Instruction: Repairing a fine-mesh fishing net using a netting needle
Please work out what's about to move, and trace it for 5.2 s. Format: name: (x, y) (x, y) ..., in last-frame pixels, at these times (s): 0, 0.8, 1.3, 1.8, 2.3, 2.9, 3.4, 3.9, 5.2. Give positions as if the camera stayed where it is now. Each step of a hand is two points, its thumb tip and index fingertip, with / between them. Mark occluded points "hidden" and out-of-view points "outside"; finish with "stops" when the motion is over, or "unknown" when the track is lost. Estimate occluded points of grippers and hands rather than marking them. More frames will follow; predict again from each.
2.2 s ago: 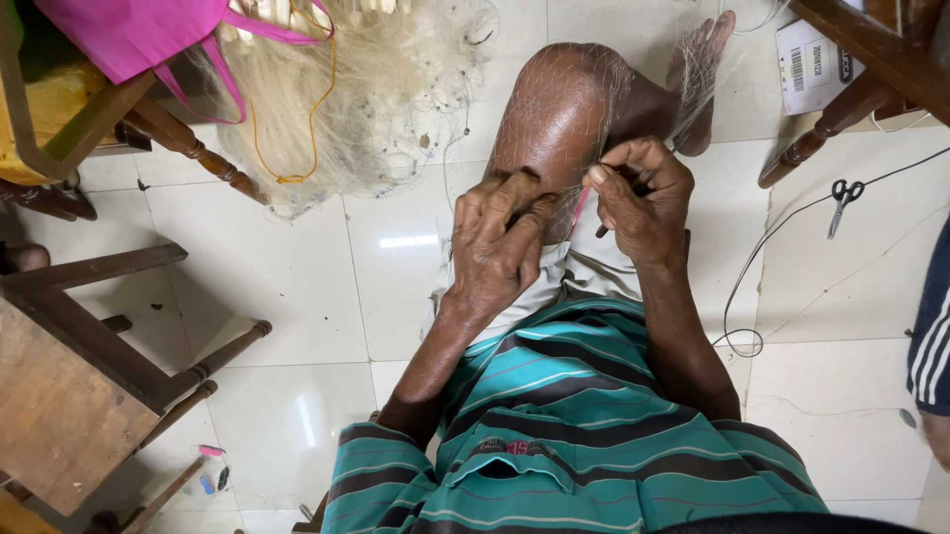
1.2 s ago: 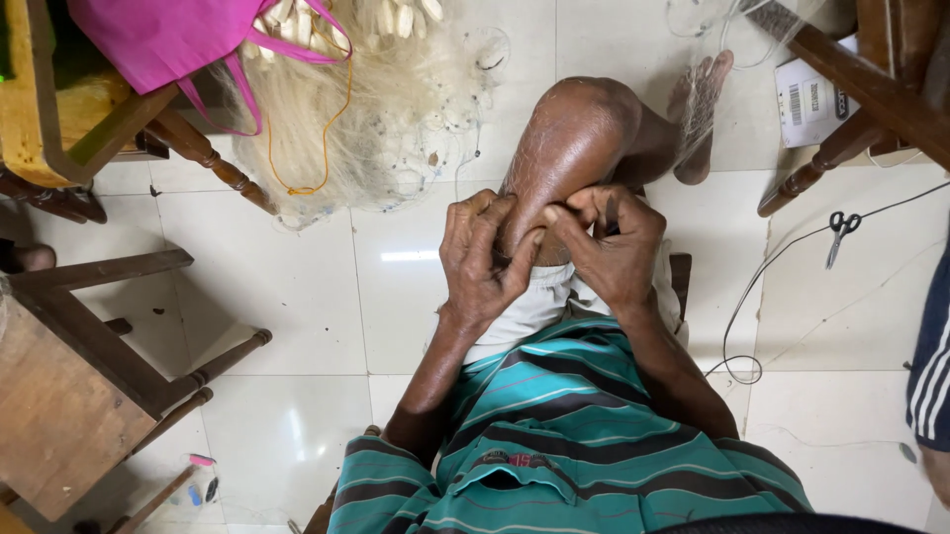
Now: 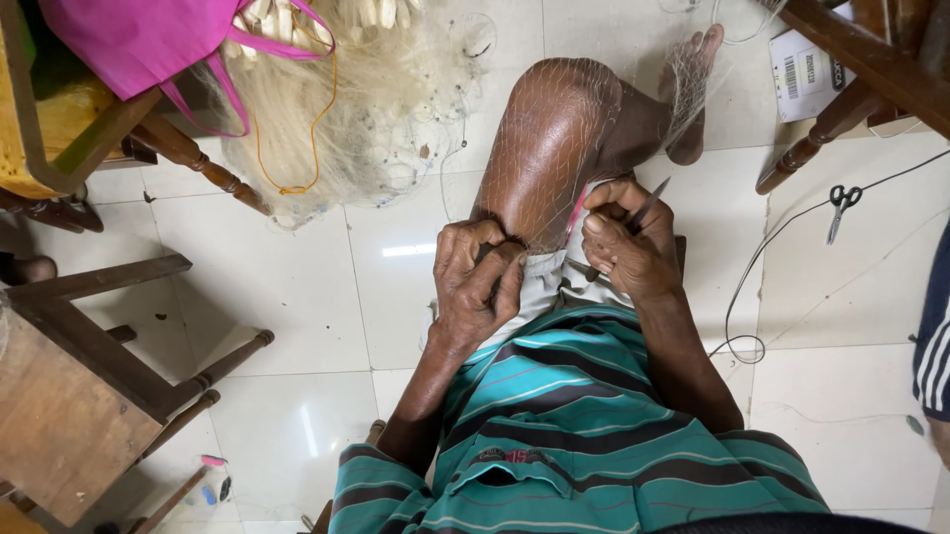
fine-mesh fishing net: (591, 131) (589, 130) (588, 130) (587, 134) (601, 139) (644, 120) (625, 123) (611, 125) (607, 120)
small knife with brown handle: (629, 227) (616, 221) (618, 229) (622, 250) (711, 285) (665, 287) (617, 271) (618, 256) (591, 218)
left hand: (520, 250)/(520, 259) (508, 251)/(509, 264) (495, 250)/(498, 260) (487, 273)/(468, 254) (531, 324)/(532, 284) (485, 235)/(495, 217) (587, 245)/(586, 195) (517, 201)/(525, 194) (459, 198)/(469, 198)
right hand: (589, 221)/(589, 204) (579, 204)/(578, 199) (577, 214)/(573, 207) (564, 249)/(564, 245) (634, 292)/(638, 283) (634, 298)/(634, 290) (574, 266)/(578, 264) (574, 252)/(574, 245) (560, 176)/(559, 172)

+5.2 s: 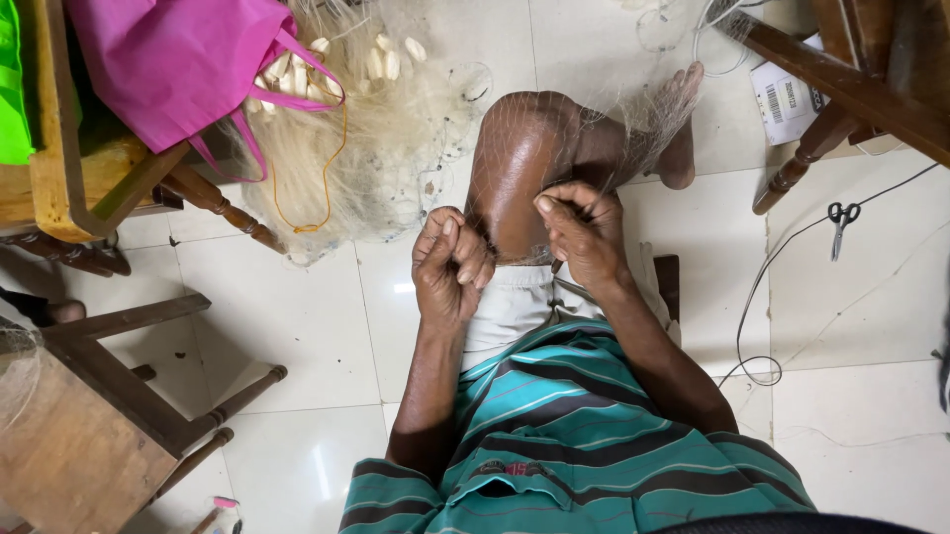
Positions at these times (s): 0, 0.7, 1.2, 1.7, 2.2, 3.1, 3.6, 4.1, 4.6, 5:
fine-mesh fishing net: (579, 148) (596, 143) (581, 138) (600, 123) (586, 148) (568, 145) (561, 140) (579, 143) (596, 137) (606, 134)
small knife with brown handle: (573, 237) (606, 210) (607, 176) (593, 184) (617, 219) (631, 191) (629, 176) (624, 196) (636, 209) (649, 217)
left hand: (449, 223)/(458, 222) (446, 234)/(451, 229) (460, 289)/(464, 283) (477, 345)/(485, 340) (456, 255)/(462, 250) (479, 217)/(475, 216) (475, 214)/(473, 215) (450, 204)/(448, 199) (437, 196)/(423, 191) (566, 203)/(574, 177)
right hand: (542, 200)/(541, 197) (579, 178)/(576, 161) (604, 133)/(562, 116) (586, 192)/(550, 118) (597, 193)/(592, 191) (601, 161)/(611, 171) (597, 146)/(606, 148) (577, 183)/(591, 165) (585, 198)/(602, 176) (597, 210)/(612, 188)

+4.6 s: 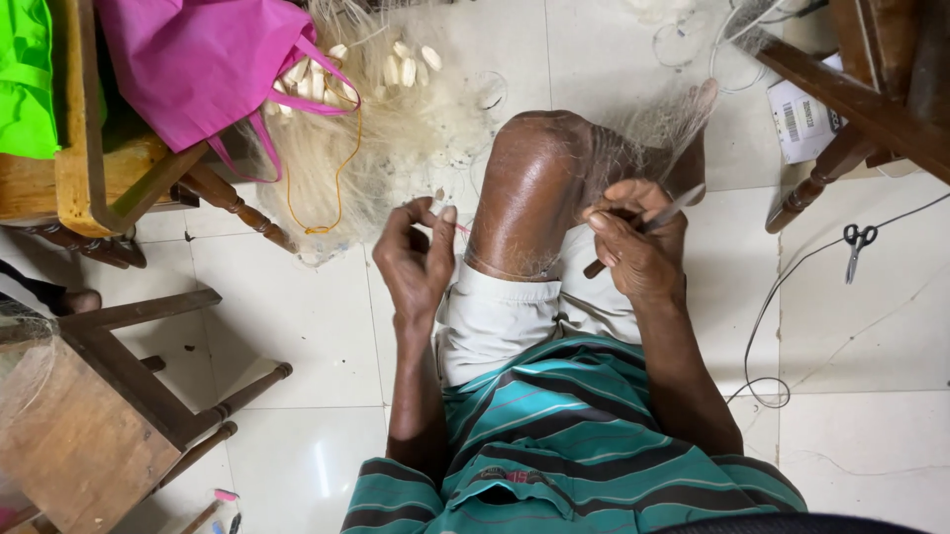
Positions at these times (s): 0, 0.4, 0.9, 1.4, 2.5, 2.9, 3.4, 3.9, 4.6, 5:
fine-mesh fishing net: (606, 156) (616, 153) (633, 152) (643, 150) (681, 133) (675, 138) (663, 140) (683, 141) (698, 139) (692, 143)
small knife with brown handle: (644, 228) (657, 236) (660, 229) (673, 231) (683, 272) (673, 262) (668, 215) (705, 233) (706, 241) (700, 243)
left hand: (445, 208)/(433, 202) (574, 220)/(583, 194) (593, 225)/(594, 221) (576, 229)/(579, 226) (619, 180)/(640, 174) (640, 214)/(644, 206) (647, 213)/(649, 205) (640, 216)/(643, 207) (673, 241)/(660, 196) (659, 216)/(666, 206)
right hand: (593, 215)/(611, 194) (604, 227)/(621, 206) (618, 204)/(627, 198) (629, 206)/(636, 200) (629, 251)/(645, 253) (628, 237)/(639, 238) (665, 190)/(631, 186) (674, 199)/(671, 206) (674, 206)/(669, 213) (665, 211)/(661, 215)

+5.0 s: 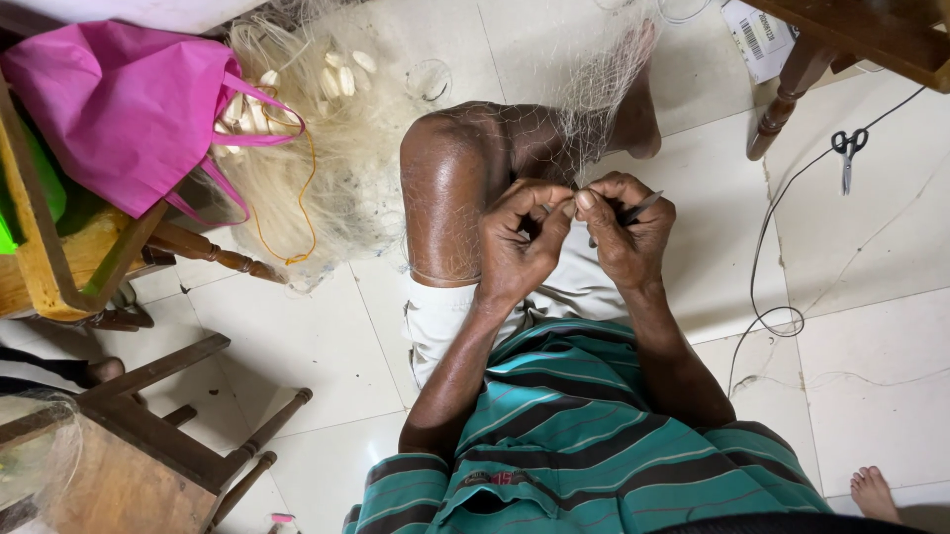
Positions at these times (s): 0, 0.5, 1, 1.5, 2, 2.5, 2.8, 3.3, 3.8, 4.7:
fine-mesh fishing net: (591, 119) (582, 120) (565, 123) (570, 130) (598, 127) (614, 112) (621, 109) (615, 114) (599, 113) (578, 114)
small knife with brown handle: (626, 218) (594, 230) (579, 224) (598, 199) (643, 193) (668, 209) (675, 215) (669, 215) (654, 208) (578, 214)
left hand: (572, 203)/(574, 193) (525, 204)/(539, 183) (504, 212)/(510, 208) (500, 209)/(506, 205) (516, 180)/(517, 171) (560, 183)/(559, 170) (570, 180)/(567, 164) (575, 206)/(565, 168) (565, 208)/(562, 200) (506, 215)/(502, 207)
right hand: (585, 192)/(583, 197) (541, 218)/(543, 222) (545, 203)/(534, 187) (562, 176)/(560, 175) (615, 150)/(609, 156) (638, 169)/(641, 181) (641, 184)/(651, 194) (629, 190)/(637, 182) (618, 184)/(621, 174) (542, 211)/(520, 181)

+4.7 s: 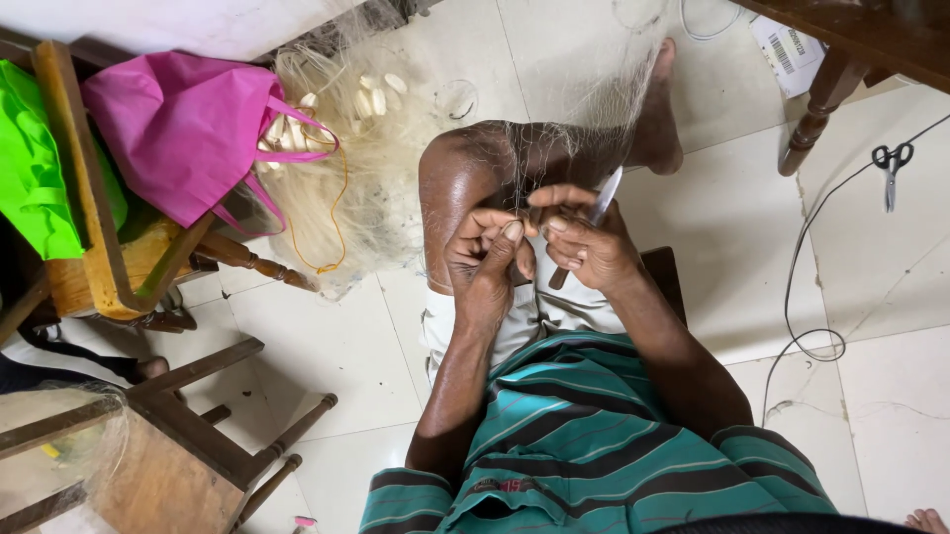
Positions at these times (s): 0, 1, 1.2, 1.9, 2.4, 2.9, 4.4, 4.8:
fine-mesh fishing net: (586, 131) (568, 149) (576, 148) (557, 146) (564, 140) (572, 135) (590, 134) (590, 128)
small knife with brown handle: (588, 225) (600, 230) (590, 249) (582, 233) (606, 219) (597, 220) (622, 221) (624, 219)
left hand: (517, 226)/(513, 218) (509, 232)/(506, 227) (492, 236)/(490, 232) (492, 240)/(493, 235) (535, 229)/(538, 223) (549, 223)/(550, 216) (526, 194)/(551, 177) (526, 188)/(544, 166)
right hand: (552, 223)/(532, 195) (551, 222)/(557, 225) (527, 239)/(542, 248) (531, 215)/(541, 221) (565, 199)/(573, 207) (571, 201)/(557, 197) (582, 209)/(581, 209) (593, 210)/(591, 204)

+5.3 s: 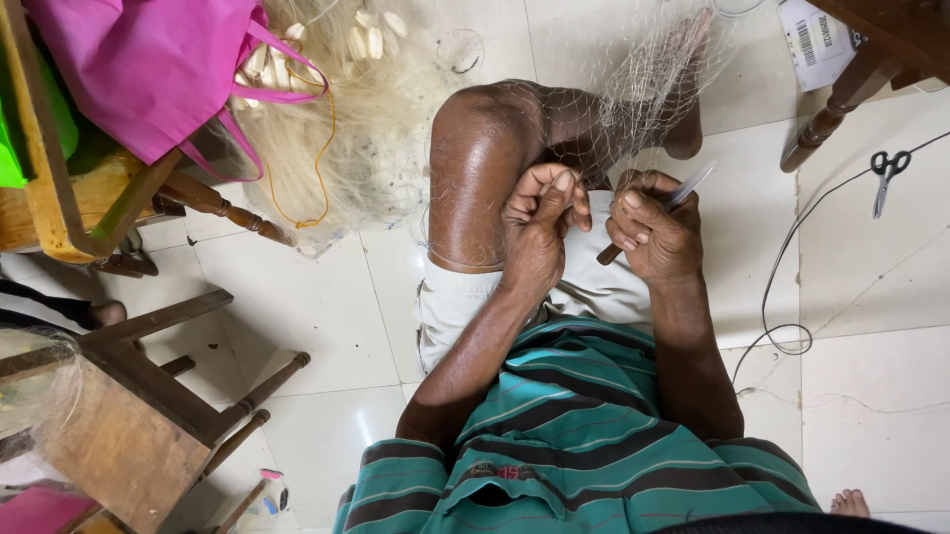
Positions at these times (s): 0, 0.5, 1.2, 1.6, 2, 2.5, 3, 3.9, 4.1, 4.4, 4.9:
fine-mesh fishing net: (635, 104) (641, 101) (632, 92) (635, 94) (635, 96) (627, 96) (609, 99) (631, 98) (632, 98) (626, 101) (625, 105)
left hand: (566, 176)/(574, 175) (581, 184)/(585, 180) (582, 182)/(590, 176) (576, 185)/(589, 173) (605, 213)/(602, 188) (598, 207)/(595, 198) (594, 205)/(592, 194) (592, 190)/(593, 165) (585, 177)/(591, 156) (589, 187)/(591, 179) (593, 191)/(595, 182)
right hand: (627, 198)/(626, 192) (624, 196)/(623, 194) (620, 198)/(618, 194) (628, 198)/(626, 192) (621, 191)/(618, 192) (618, 191)/(619, 188) (682, 188)/(639, 187) (623, 197)/(626, 191) stops

